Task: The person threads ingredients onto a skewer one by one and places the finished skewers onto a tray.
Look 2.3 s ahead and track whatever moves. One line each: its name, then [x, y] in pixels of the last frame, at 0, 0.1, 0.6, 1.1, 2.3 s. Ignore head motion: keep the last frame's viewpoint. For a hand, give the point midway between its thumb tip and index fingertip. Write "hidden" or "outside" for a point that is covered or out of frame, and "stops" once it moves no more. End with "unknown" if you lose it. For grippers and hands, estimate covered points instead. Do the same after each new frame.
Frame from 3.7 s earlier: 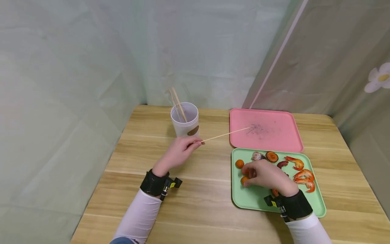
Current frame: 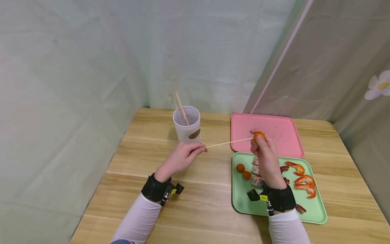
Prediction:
bamboo skewer: [229, 142] [229, 142] [230, 146] [232, 146] [243, 146]
orange meatball: [259, 137] [259, 137] [255, 140] [257, 139] [222, 152]
left hand: [199, 151] [199, 151] [201, 154] [203, 156] [210, 159]
right hand: [248, 133] [248, 134] [242, 139] [245, 138] [208, 148]

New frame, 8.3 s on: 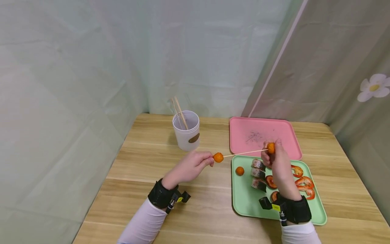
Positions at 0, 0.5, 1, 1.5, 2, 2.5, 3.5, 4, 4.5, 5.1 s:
bamboo skewer: [241, 154] [241, 153] [239, 151] [238, 152] [239, 153] [240, 153] [240, 155] [242, 156] [252, 158] [250, 155]
orange meatball: [218, 157] [218, 157] [217, 156] [215, 155] [217, 156] [218, 157] [220, 158] [220, 160] [226, 163] [225, 159]
orange meatball: [271, 148] [269, 147] [266, 146] [268, 145] [265, 147] [263, 147] [264, 149] [262, 152] [254, 154] [244, 156]
right hand: [265, 143] [264, 144] [259, 142] [256, 144] [253, 146] [250, 147] [251, 148] [249, 151] unknown

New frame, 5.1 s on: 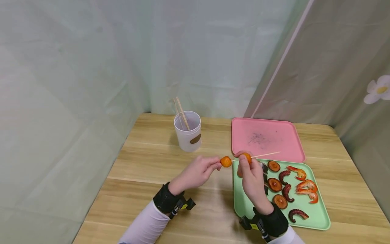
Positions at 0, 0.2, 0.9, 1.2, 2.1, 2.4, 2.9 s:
bamboo skewer: [252, 157] [250, 157] [247, 153] [244, 147] [239, 145] stops
orange meatball: [226, 161] [224, 161] [222, 158] [219, 154] [215, 152] stops
orange meatball: [246, 159] [244, 158] [241, 154] [237, 149] [233, 147] stops
left hand: [214, 169] [213, 168] [210, 164] [207, 161] [204, 159] stops
right hand: [232, 156] [231, 156] [236, 150] [238, 148] [233, 176] stops

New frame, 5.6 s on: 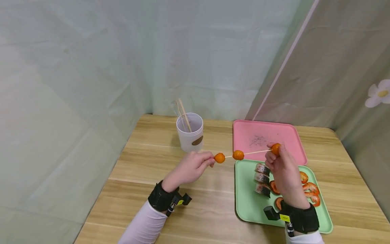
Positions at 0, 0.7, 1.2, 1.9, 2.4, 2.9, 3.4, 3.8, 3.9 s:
bamboo skewer: [244, 154] [246, 156] [249, 159] [251, 159] [249, 157] [238, 138] [236, 136] [234, 132] [238, 131]
orange meatball: [219, 158] [221, 159] [224, 162] [226, 163] [224, 161] [218, 149] [217, 149] [224, 144] [230, 143]
orange meatball: [238, 155] [240, 157] [243, 160] [245, 161] [243, 158] [234, 141] [232, 139] [234, 132] [237, 131]
orange meatball: [276, 149] [270, 152] [273, 155] [273, 155] [270, 153] [254, 129] [251, 127] [244, 118] [246, 118]
left hand: [207, 164] [209, 166] [212, 169] [214, 170] [212, 167] [209, 157] [207, 156] [217, 153] [221, 152]
right hand: [268, 147] [261, 150] [262, 157] [261, 158] [259, 156] [257, 151] stops

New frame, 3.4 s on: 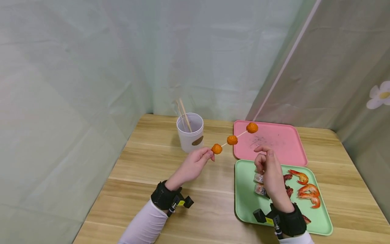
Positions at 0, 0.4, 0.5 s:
orange meatball: [217, 149] [224, 145] [230, 144]
orange meatball: [232, 140] [234, 133] [238, 132]
orange meatball: [252, 127] [245, 119] [246, 118]
left hand: [207, 156] [217, 153] [221, 153]

